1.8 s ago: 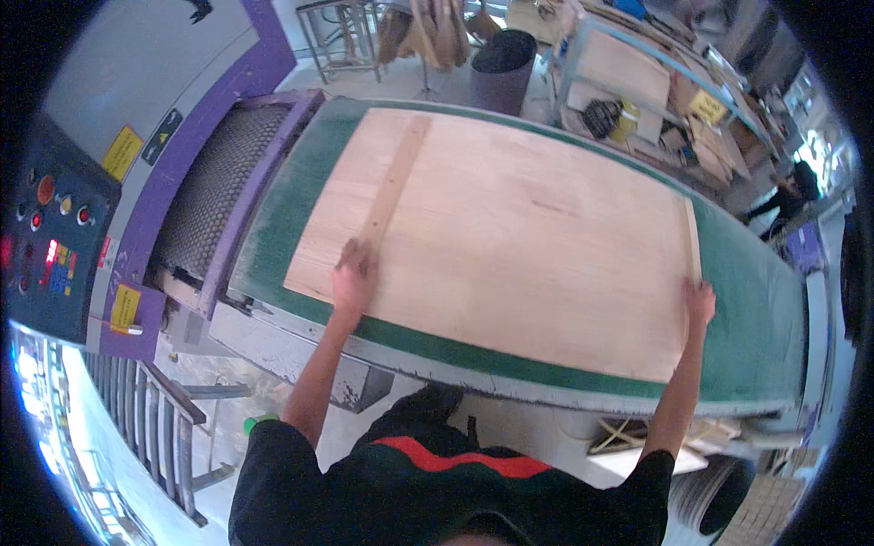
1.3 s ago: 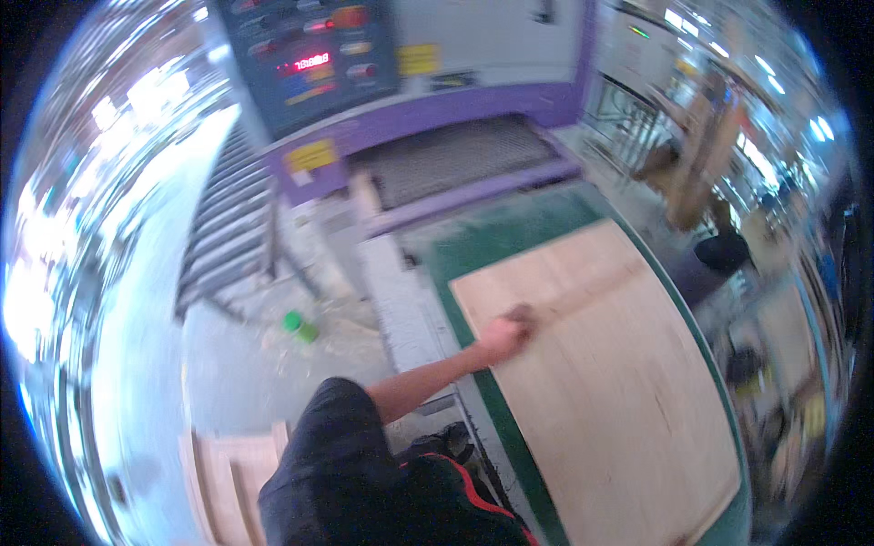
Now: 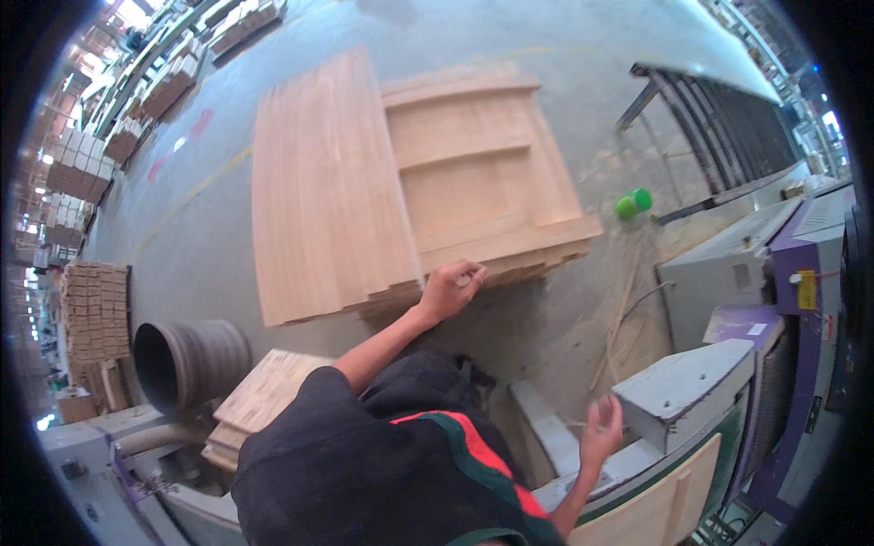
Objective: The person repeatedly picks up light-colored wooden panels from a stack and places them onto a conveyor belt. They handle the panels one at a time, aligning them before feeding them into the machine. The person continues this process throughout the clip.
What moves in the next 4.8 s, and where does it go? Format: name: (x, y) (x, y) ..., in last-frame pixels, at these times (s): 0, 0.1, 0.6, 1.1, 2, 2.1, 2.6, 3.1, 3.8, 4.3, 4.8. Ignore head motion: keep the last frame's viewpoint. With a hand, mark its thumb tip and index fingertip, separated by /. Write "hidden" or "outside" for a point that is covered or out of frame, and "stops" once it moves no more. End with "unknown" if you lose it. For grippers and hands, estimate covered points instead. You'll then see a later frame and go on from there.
bundle of long wooden strips: hidden hidden hidden hidden (410, 177) (411, 176) (412, 169) (408, 151) (435, 154) (448, 151) (447, 147)
left hand: (480, 273)/(478, 272) (436, 273)/(434, 271) (370, 252)/(367, 232) (363, 256)/(362, 237) (365, 258)/(359, 241) (364, 257)/(358, 240) (368, 255)/(364, 237) (371, 252)/(368, 235) (439, 204)/(407, 186) (472, 207)/(429, 182) (434, 182)/(421, 172)
right hand: (592, 412)/(608, 400) (529, 359)/(543, 344) (399, 288)/(419, 288) (394, 280)/(413, 282) (392, 289)/(419, 296) (389, 285)/(423, 292) (399, 270)/(422, 281) (417, 263)/(427, 268) (462, 261)/(450, 267) (485, 269)/(489, 279) (456, 256)/(499, 223)

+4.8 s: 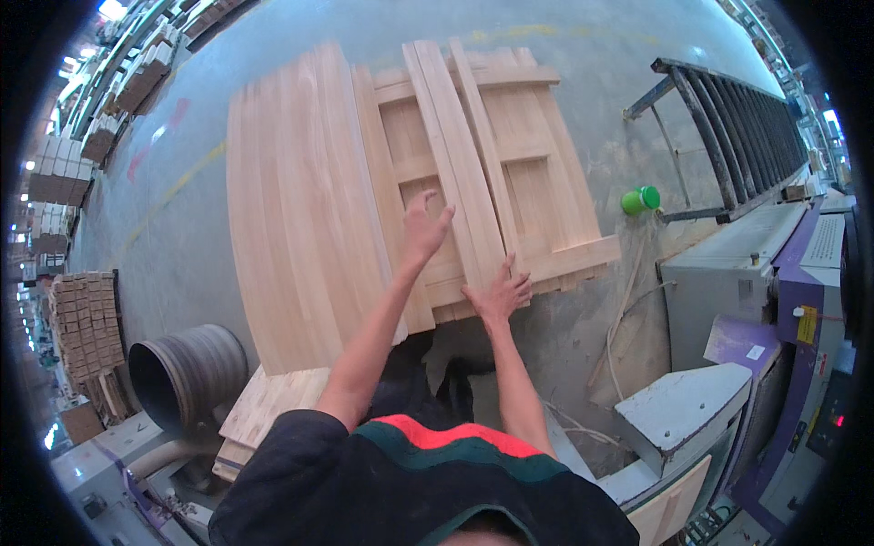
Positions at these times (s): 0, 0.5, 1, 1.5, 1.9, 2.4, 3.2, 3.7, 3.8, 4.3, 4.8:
bundle of long wooden strips: (464, 171) (468, 175) (468, 175) (465, 175) (471, 174) (478, 192) (495, 213) (493, 214) (493, 213) (507, 209) (513, 203)
long light wooden strip: (385, 191) (390, 201) (409, 195) (414, 184) (441, 179) (447, 192) (462, 213) (459, 210) (459, 211) (468, 208) (477, 200)
left hand: (447, 209)/(429, 193) (396, 231)/(391, 219) (434, 255)/(432, 242) (425, 191)/(423, 205) (447, 191)/(448, 197) (430, 188)/(454, 191) (430, 184)/(459, 187) (430, 184)/(449, 178) (430, 187)/(448, 182) (442, 199)/(457, 191) (448, 191)/(464, 186)
right hand: (468, 287)/(517, 253) (418, 322)/(421, 324) (463, 321)/(437, 324) (518, 272)/(542, 275) (480, 265)/(533, 246) (464, 294)/(523, 257) (485, 322)/(540, 305) (530, 330)/(516, 322) (530, 331)/(516, 323) (560, 329)/(546, 325) (524, 316)/(572, 313)

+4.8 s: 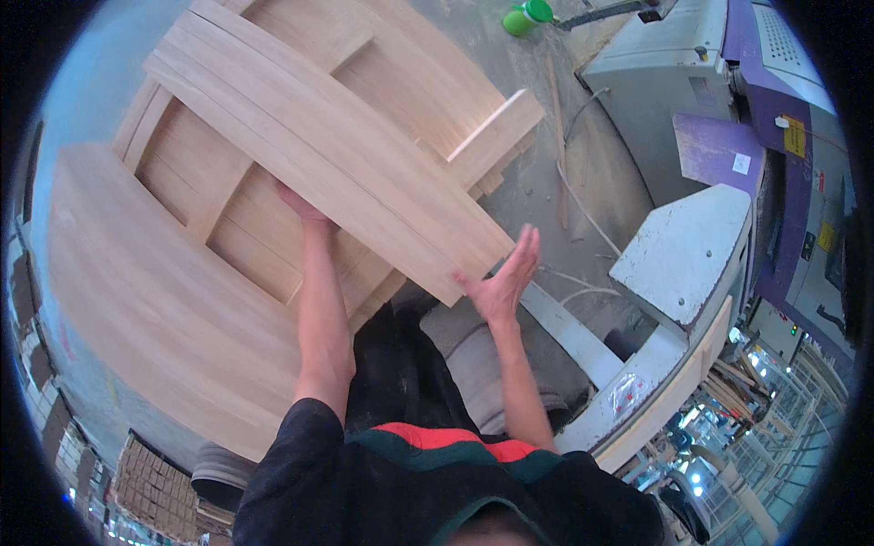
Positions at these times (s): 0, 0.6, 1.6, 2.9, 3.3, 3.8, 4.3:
bundle of long wooden strips: (348, 153) (342, 136) (363, 159) (414, 225) (420, 249) (424, 274) (508, 445)
long light wooden strip: (300, 184) (294, 176) (314, 176) (331, 233) (340, 261) (333, 252) (333, 252)
left hand: (276, 171)/(293, 147) (297, 159)/(309, 141) (418, 272)/(408, 276) (410, 351)/(388, 338) (412, 354)/(389, 337) (415, 313)/(414, 301) (432, 317)/(491, 307)
right hand: (456, 269)/(516, 229) (436, 298)/(463, 217) (459, 243)/(446, 221) (480, 288)/(456, 292) (477, 308)/(490, 277) (461, 337)/(502, 299) (503, 441)/(554, 411)

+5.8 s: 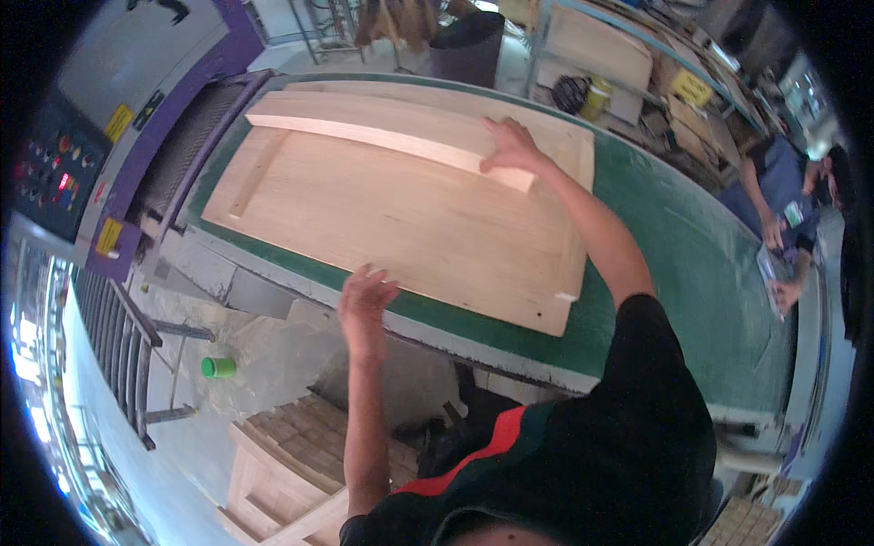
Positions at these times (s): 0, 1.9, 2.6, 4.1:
long light wooden strip: (311, 524) (334, 464) (341, 240) (345, 151)
left hand: (359, 280)/(368, 264) (331, 491)/(301, 472) (280, 256)/(289, 205) (236, 120)/(258, 119)
right hand: (489, 169)/(486, 118) (364, 450)/(338, 440) (428, 273)/(424, 226) (544, 245)/(562, 237)

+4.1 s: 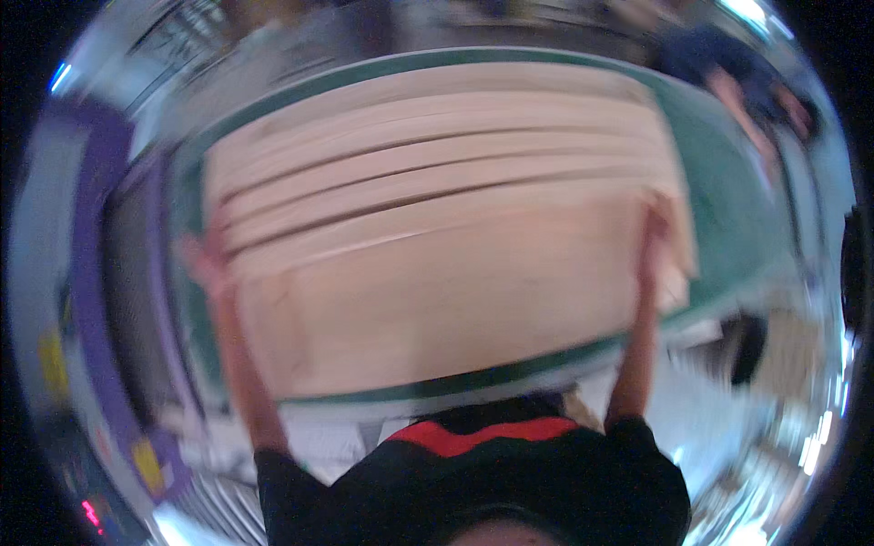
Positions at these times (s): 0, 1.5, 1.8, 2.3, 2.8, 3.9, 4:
bundle of long wooden strips: (437, 143) (469, 112) (464, 123) (491, 144) (449, 506) stops
long light wooden strip: (437, 207) (484, 176) (477, 178) (494, 194) (546, 326) hidden hidden
left hand: (191, 235)/(215, 208) (198, 172)/(231, 155) (307, 114)/(262, 92) (473, 168)/(438, 131) (474, 470)/(479, 471) (565, 523)/(562, 536) (566, 522)/(563, 534)
right hand: (657, 217)/(658, 199) (639, 164)/(642, 161) (675, 209)/(685, 200) (608, 270)/(590, 250) (533, 392)/(521, 388) (555, 482)/(578, 476) (556, 482)/(580, 476)

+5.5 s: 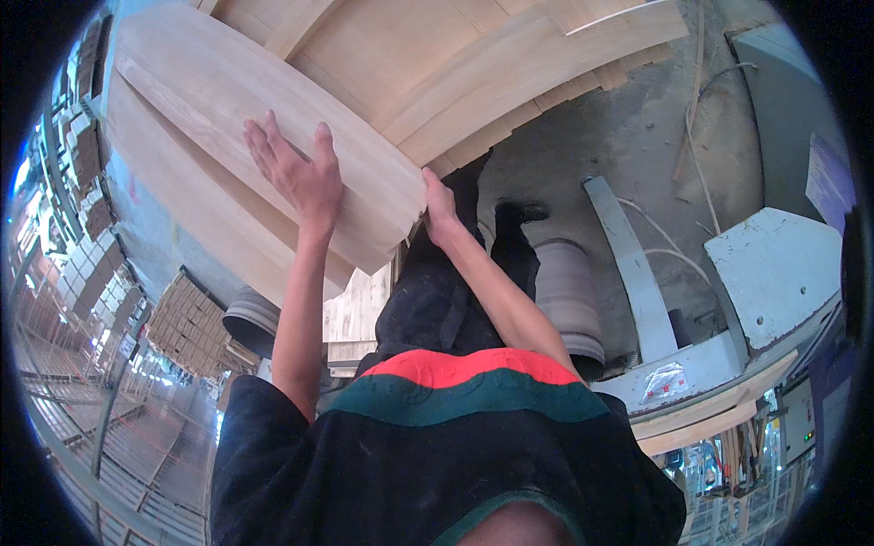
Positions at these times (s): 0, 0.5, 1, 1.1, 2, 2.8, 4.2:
long light wooden strip: (307, 116) (299, 122) (297, 128) (286, 122) (264, 80) (290, 86) (290, 76)
left hand: (322, 128)/(268, 113) (328, 190)/(261, 192) (388, 231)/(407, 206) (382, 224)/(397, 204) (343, 233)/(351, 215) (367, 137)/(378, 128) (384, 121)/(395, 113)
right hand: (425, 171)/(411, 179) (414, 203)/(449, 155) (425, 191)/(427, 143) (425, 178)/(429, 136) (421, 174)/(423, 146) (487, 194)/(480, 159) (489, 201)/(513, 193)

